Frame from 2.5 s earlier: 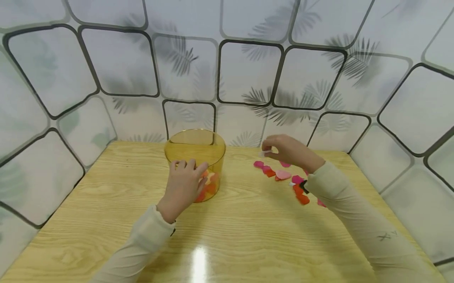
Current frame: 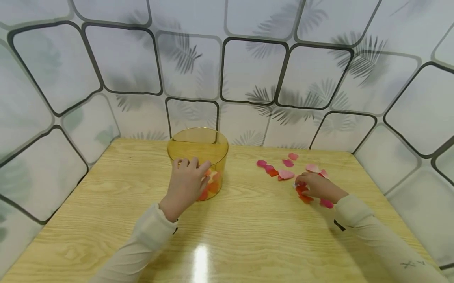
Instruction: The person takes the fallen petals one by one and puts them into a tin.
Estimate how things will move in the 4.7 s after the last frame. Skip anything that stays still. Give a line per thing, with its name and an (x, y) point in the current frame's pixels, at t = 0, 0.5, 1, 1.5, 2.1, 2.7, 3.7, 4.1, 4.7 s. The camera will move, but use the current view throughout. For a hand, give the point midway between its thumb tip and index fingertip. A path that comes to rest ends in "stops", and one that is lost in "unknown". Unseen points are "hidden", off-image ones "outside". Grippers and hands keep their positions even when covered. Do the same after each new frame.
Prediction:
red petal: (302, 189) (304, 191) (305, 183) (269, 154) (205, 153) hidden hidden hidden hidden
magenta petal: (327, 204) (327, 204) (327, 204) (327, 204) hidden hidden (325, 202) (328, 198) (278, 156)
right hand: (298, 190) (302, 192) (305, 187) (268, 158) (210, 145) (254, 156) (320, 202) (325, 202) (274, 162)

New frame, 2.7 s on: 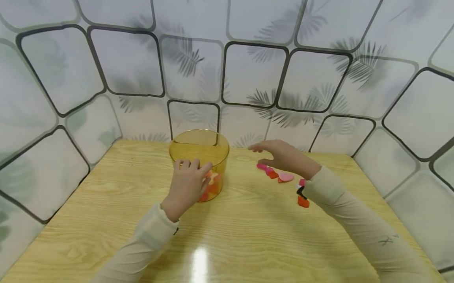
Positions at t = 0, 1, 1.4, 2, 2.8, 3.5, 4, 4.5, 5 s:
magenta petal: hidden (325, 204) (328, 200) (278, 158) (211, 155) hidden hidden hidden hidden
right hand: (254, 157) (320, 204) (324, 203) (275, 164) (212, 140) (274, 172) (281, 173) (281, 174) (287, 177)

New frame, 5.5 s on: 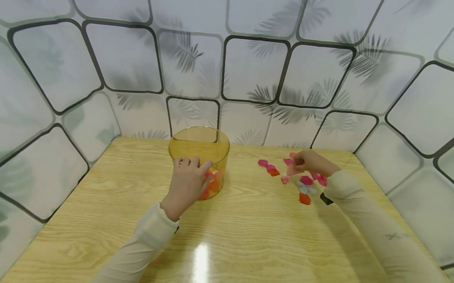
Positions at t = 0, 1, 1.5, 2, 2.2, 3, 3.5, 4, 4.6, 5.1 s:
light pink petal: (292, 170) (202, 146) hidden hidden hidden hidden hidden hidden hidden hidden
red petal: (304, 199) (304, 199) (304, 199) (304, 199) (304, 199) (304, 196) (304, 198) (288, 170) (222, 144) hidden
right hand: (294, 169) (204, 141) (213, 142) (279, 167) (297, 183) (302, 198) (303, 200) (288, 173) (223, 146) (221, 146)

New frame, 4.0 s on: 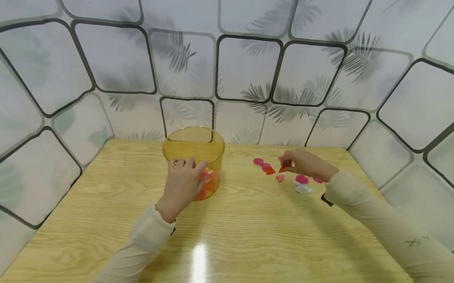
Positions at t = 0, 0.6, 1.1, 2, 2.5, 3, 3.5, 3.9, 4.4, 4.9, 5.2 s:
red petal: (282, 168) (217, 144) hidden hidden hidden hidden hidden hidden hidden hidden hidden
magenta petal: (302, 179) hidden hidden (302, 179) (302, 178) (305, 179) (295, 159) (250, 132) (202, 140) hidden hidden
right hand: (283, 171) (218, 146) (215, 146) (303, 177) (300, 179) (305, 177) (294, 157) (250, 132) (201, 139) (196, 149) (205, 147)

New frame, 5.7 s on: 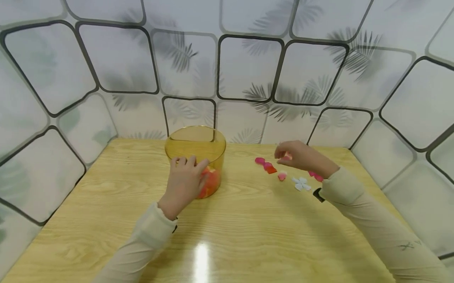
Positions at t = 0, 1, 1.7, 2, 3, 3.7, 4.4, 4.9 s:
white flower-shaped petal: (302, 184) (299, 184) (303, 185) (304, 175) (221, 129) hidden hidden hidden
right hand: (277, 162) (299, 184) (304, 184) (303, 174) (223, 131) (202, 152) (275, 146) (319, 165)

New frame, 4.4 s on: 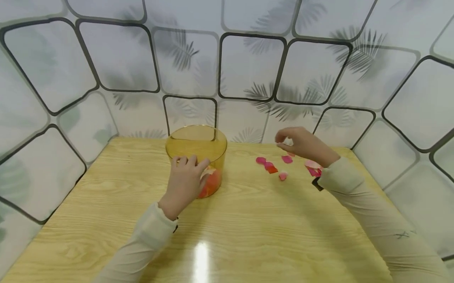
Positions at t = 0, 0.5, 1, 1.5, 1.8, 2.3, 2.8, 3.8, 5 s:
bright pink petal: (322, 172) (322, 172) (322, 171) (325, 171) (324, 161) (265, 132) (205, 141) hidden hidden
right hand: (276, 146) (320, 165) (323, 170) (327, 170) (324, 159) (267, 131) (207, 140) (267, 143) (309, 163)

